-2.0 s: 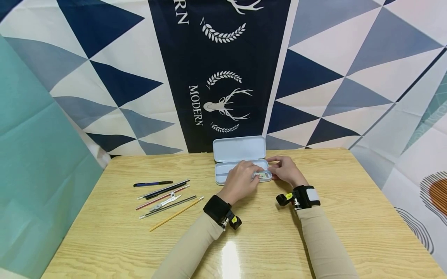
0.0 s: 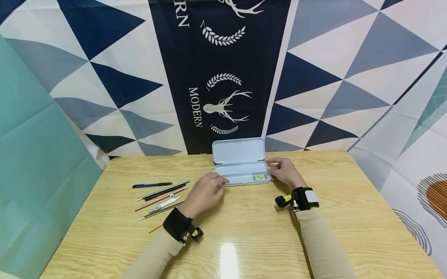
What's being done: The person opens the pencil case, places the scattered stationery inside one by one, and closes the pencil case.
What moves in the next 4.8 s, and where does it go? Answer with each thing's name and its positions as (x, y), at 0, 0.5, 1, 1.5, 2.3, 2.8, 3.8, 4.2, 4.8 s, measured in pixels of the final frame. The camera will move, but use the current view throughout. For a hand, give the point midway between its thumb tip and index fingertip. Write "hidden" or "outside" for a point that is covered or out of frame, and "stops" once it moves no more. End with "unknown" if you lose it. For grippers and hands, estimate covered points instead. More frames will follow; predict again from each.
left hand: (234, 185) (224, 188) (216, 191) (212, 181) (206, 179) (190, 184) (170, 205) stops

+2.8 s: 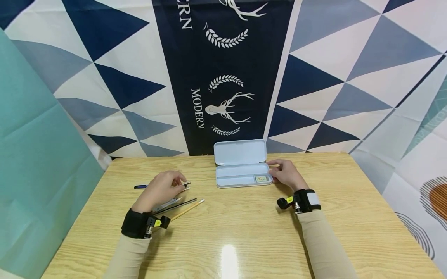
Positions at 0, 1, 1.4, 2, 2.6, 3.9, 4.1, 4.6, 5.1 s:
white drawing compass: (168, 203) (168, 203) (168, 203) (171, 200) (170, 200) (179, 183) (179, 180) (180, 181) (184, 179)
left hand: (191, 185) (172, 206) (171, 206) (171, 206) (171, 206) (180, 188) (180, 186) (181, 186) (184, 183)

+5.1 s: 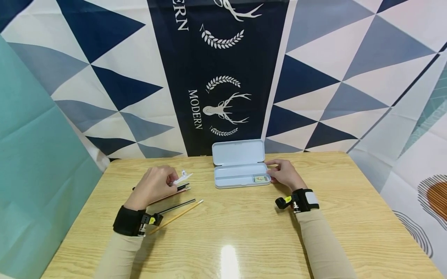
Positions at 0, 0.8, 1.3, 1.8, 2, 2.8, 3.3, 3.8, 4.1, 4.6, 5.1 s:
white drawing compass: (180, 179) (190, 178) (195, 179) (199, 180) (202, 180) (214, 180) (220, 181) (226, 180) (229, 180) (233, 180) (235, 180)
left hand: (182, 184) (191, 182) (195, 183) (199, 183) (201, 183) (214, 183) (220, 183) (226, 182) (230, 181) (235, 181) (237, 180)

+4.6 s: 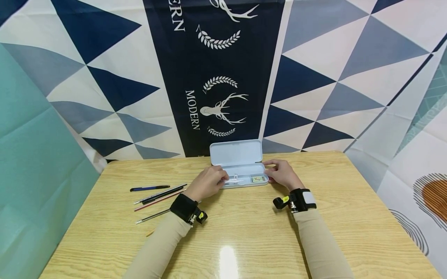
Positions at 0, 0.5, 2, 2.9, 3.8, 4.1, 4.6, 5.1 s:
left hand: (233, 181) (235, 180) (232, 182) (233, 182) (236, 178) (231, 178) (223, 179) (213, 179)

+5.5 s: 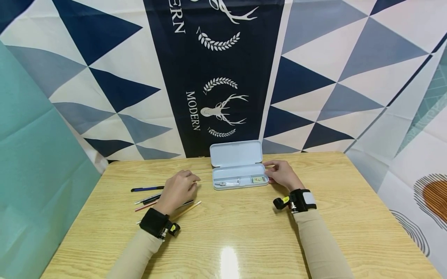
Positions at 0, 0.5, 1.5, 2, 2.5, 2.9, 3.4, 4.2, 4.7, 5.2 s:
black pen: (152, 201) (152, 201) (152, 201) (152, 201) (152, 201) (152, 201) (152, 201) (159, 193) stops
left hand: (205, 183) (194, 185) (178, 186) (172, 187) (169, 191) (165, 193) (164, 195) (165, 196) stops

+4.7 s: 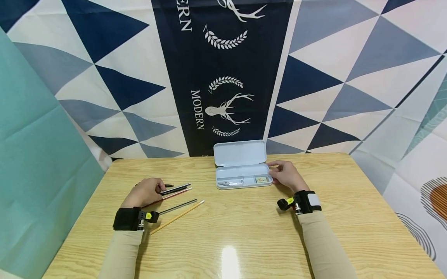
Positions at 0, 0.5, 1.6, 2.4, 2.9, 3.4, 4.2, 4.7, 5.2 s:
black pen: (169, 192) (169, 192) (171, 191) (170, 180) (173, 180) (174, 175) (180, 171) (190, 172) (197, 170)
left hand: (169, 195) (170, 197) (171, 194) (172, 184) (174, 184) (175, 179) (179, 173) (189, 175) (197, 173)

